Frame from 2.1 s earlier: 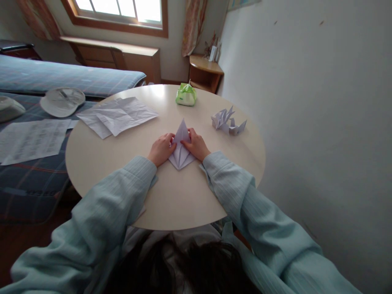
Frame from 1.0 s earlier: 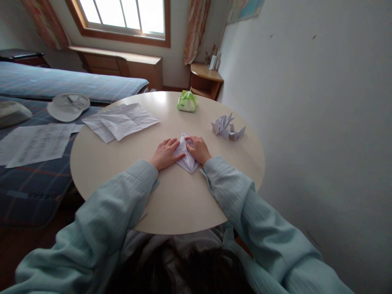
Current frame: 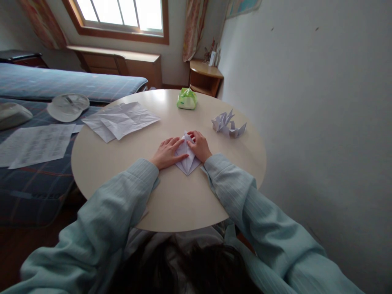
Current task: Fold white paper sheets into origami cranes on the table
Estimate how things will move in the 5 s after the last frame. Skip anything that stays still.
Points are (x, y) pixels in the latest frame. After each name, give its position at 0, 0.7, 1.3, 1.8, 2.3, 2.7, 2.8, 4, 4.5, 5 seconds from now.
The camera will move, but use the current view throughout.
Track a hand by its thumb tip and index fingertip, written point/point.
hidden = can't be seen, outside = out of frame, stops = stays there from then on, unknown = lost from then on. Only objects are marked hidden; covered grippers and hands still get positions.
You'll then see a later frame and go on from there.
left hand: (188, 156)/(185, 141) (189, 160)/(187, 142) (183, 154)/(187, 143) (181, 155)/(186, 144) stops

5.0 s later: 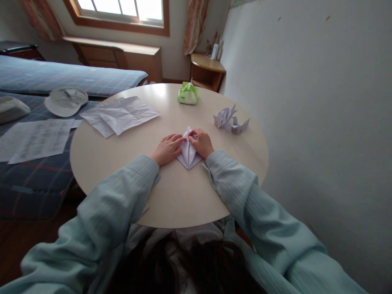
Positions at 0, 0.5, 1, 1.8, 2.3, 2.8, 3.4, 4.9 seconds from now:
partly folded white origami paper: (188, 149) (188, 151) (187, 149) (186, 147) (183, 141) (180, 141) (177, 137) (176, 138)
left hand: (180, 149)/(187, 140) (180, 148)/(186, 140) (185, 149)/(186, 140) (184, 146)/(186, 143) (184, 147)/(187, 142) (179, 141)/(183, 142) (178, 139)/(180, 137) (178, 137)/(181, 138)

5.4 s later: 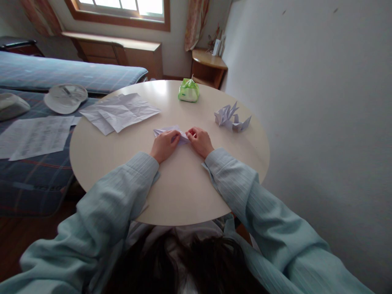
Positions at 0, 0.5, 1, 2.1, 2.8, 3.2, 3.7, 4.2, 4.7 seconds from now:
right hand: (186, 133)/(187, 136) (187, 134)/(187, 136) (187, 134)/(186, 136) (187, 135)/(186, 136) (187, 136)/(185, 136) (186, 136)/(185, 137) (187, 136)/(185, 137) (185, 138)/(182, 138) (182, 139)/(180, 137)

